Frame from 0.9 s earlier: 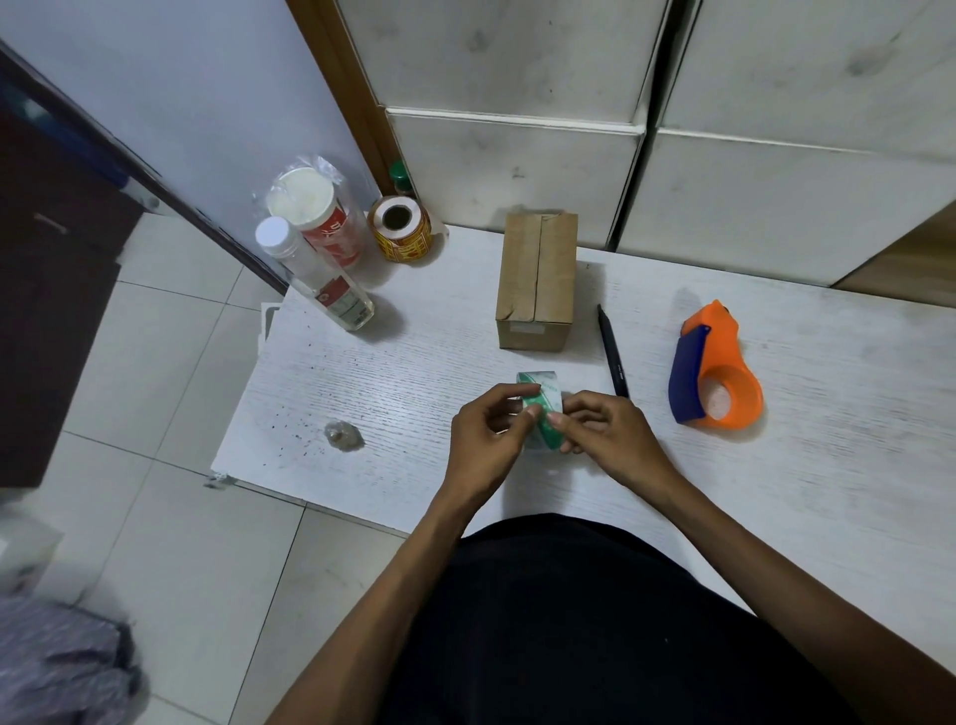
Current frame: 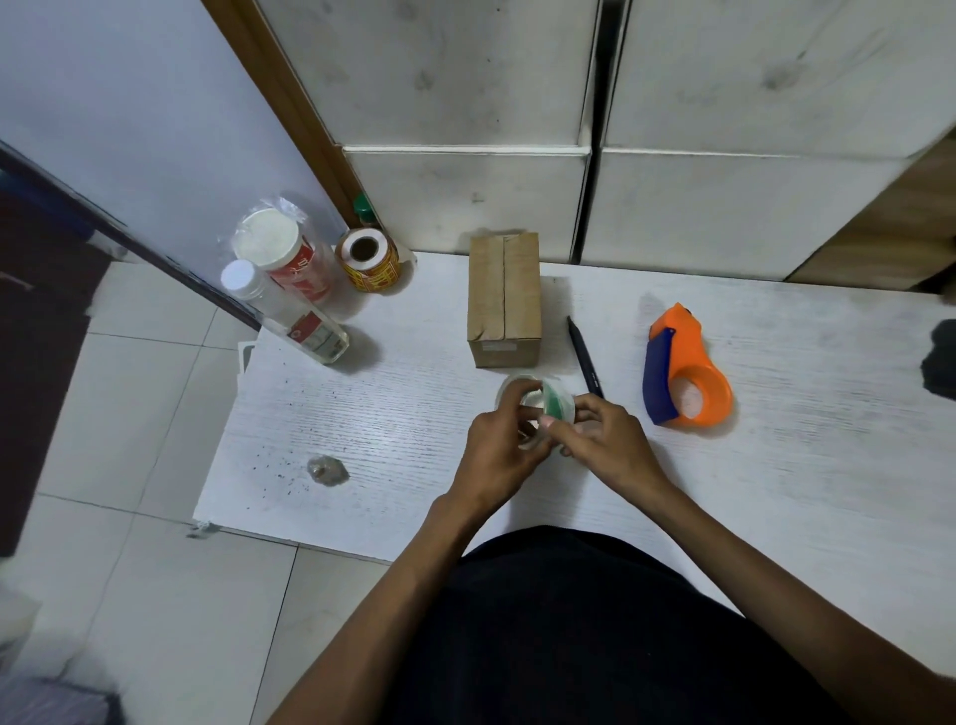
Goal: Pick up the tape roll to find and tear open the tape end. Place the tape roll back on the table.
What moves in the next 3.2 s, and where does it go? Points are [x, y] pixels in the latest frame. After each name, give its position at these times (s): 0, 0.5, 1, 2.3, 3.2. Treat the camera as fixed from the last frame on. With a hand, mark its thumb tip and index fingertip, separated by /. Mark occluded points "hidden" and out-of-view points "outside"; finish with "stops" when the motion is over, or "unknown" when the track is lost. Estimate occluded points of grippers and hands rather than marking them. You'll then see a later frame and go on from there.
clear tape roll with green core: [536, 410] [580, 373] [822, 366] [774, 397] [775, 397]
small brown cardboard box: [505, 297] [505, 297] [505, 297] [505, 293] [490, 343]
left hand: [558, 430]/[538, 383] [598, 419]/[586, 362] [595, 435]/[612, 394] [532, 354]/[528, 307] [486, 410]/[495, 361]
right hand: [541, 417]/[551, 412] [601, 387]/[608, 376] [848, 396]/[831, 395] [788, 418]/[784, 419] [788, 418]/[787, 420]

